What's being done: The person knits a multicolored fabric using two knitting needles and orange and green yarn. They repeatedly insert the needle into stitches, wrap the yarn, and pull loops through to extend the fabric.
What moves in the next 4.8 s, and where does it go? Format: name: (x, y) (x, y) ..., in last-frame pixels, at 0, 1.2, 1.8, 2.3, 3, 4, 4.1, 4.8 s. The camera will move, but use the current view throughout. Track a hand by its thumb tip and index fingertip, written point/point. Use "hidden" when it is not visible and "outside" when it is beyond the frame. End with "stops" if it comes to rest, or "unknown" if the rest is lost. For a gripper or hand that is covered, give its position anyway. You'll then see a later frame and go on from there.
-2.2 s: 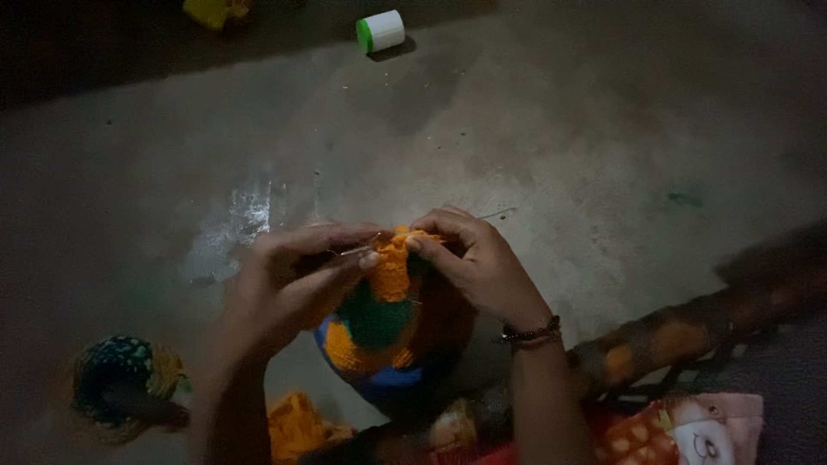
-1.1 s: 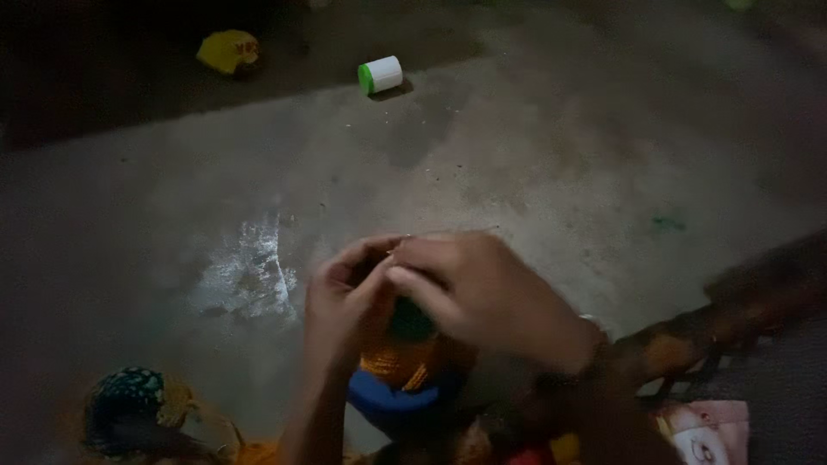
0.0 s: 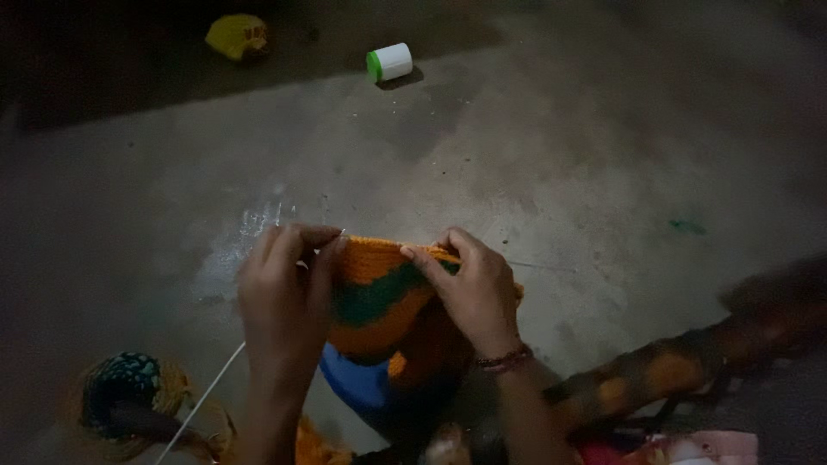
orange and green knitted fabric: (394, 300) (385, 296) (389, 305) (395, 316) (413, 326) (390, 322) (388, 318) (386, 305)
metal knitting needle: (459, 254) (445, 249) (446, 240) (444, 243) hidden (453, 247) (463, 247) (451, 267)
metal knitting needle: (243, 345) (335, 233) (290, 270) (229, 353) (393, 265) (366, 266) (356, 261) (242, 373)
left hand: (337, 243)/(334, 243) (324, 253)/(334, 234) (330, 255)/(332, 246) (347, 290)/(356, 267) (395, 277)/(403, 258) (350, 274)/(365, 270) (348, 269)/(351, 267) (351, 260)/(349, 251)
right hand: (407, 251)/(438, 265) (409, 242)/(428, 261) (419, 247)/(422, 248) (419, 261)/(428, 261) (424, 256)/(426, 259) (405, 266)/(447, 264) (405, 265)/(450, 265) (400, 254)/(437, 274)

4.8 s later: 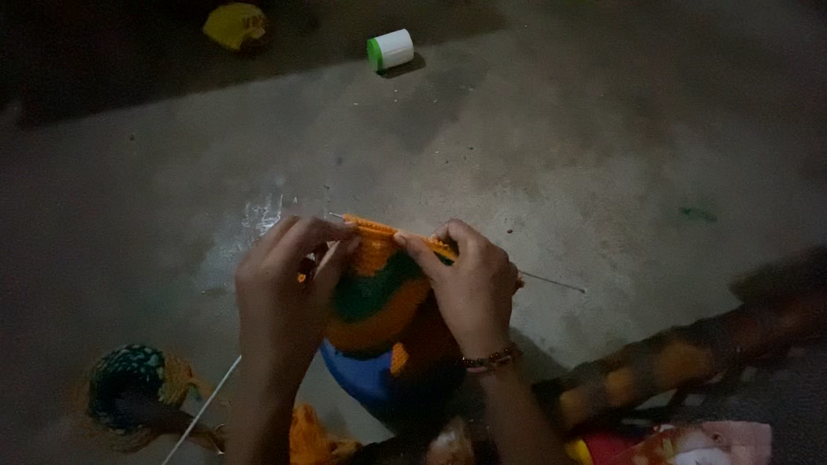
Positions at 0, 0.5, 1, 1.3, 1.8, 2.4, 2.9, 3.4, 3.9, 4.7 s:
orange and green knitted fabric: (388, 291) (390, 289) (390, 302) (393, 310) (398, 302) (386, 296) (388, 302) (383, 280) (386, 275) (386, 290)
metal knitting needle: (455, 252) (455, 229) (473, 222) (441, 236) (443, 235) (420, 221) (446, 231) (450, 243) (439, 227) (457, 220)
metal knitting needle: (240, 358) (334, 234) (211, 332) (364, 254) (374, 239) (364, 243) (356, 245) (247, 351) (299, 249) (328, 233)
left hand: (351, 244)/(349, 235) (330, 241)/(338, 235) (341, 268)/(343, 255) (358, 272)/(370, 249) (368, 251)/(377, 234) (346, 249)/(353, 230) (339, 258)/(353, 251) (338, 224)/(333, 204) (344, 231)/(345, 219) (325, 241)/(326, 232)
right hand: (402, 239)/(440, 260) (414, 232)/(422, 228) (416, 249)/(424, 235) (411, 252)/(410, 239) (414, 244)/(409, 235) (413, 240)/(412, 228) (402, 247)/(433, 247) (400, 231)/(428, 242) (413, 223)/(425, 233) (416, 231)/(424, 230)

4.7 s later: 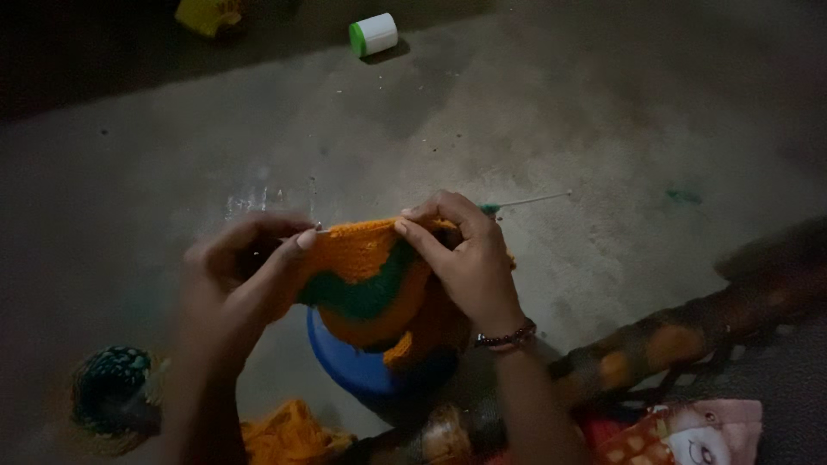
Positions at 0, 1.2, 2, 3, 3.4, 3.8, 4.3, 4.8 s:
orange and green knitted fabric: (372, 287) (398, 282) (378, 296) (383, 280) (377, 285) (382, 300) (386, 291) (455, 255)
metal knitting needle: (443, 213) (444, 221) (440, 225) (451, 224) (450, 219) (464, 219) (431, 221) (462, 223)
metal knitting needle: (310, 230) (358, 241) (347, 242) (223, 370) (333, 229) (199, 324) (352, 237) hidden
left hand: (306, 237)/(309, 229) (361, 249)/(373, 229) (334, 254)/(348, 248) (331, 239)/(335, 225) (326, 235)/(334, 228) (332, 261)/(334, 248) (348, 249)/(365, 235) (399, 275)/(411, 272)
right hand: (402, 226)/(409, 224) (363, 277)/(366, 281) (398, 244)/(428, 243) (416, 223)/(422, 231) (420, 227)/(420, 229) (409, 241)/(414, 241) (411, 238)/(413, 214) (360, 267)/(362, 264)

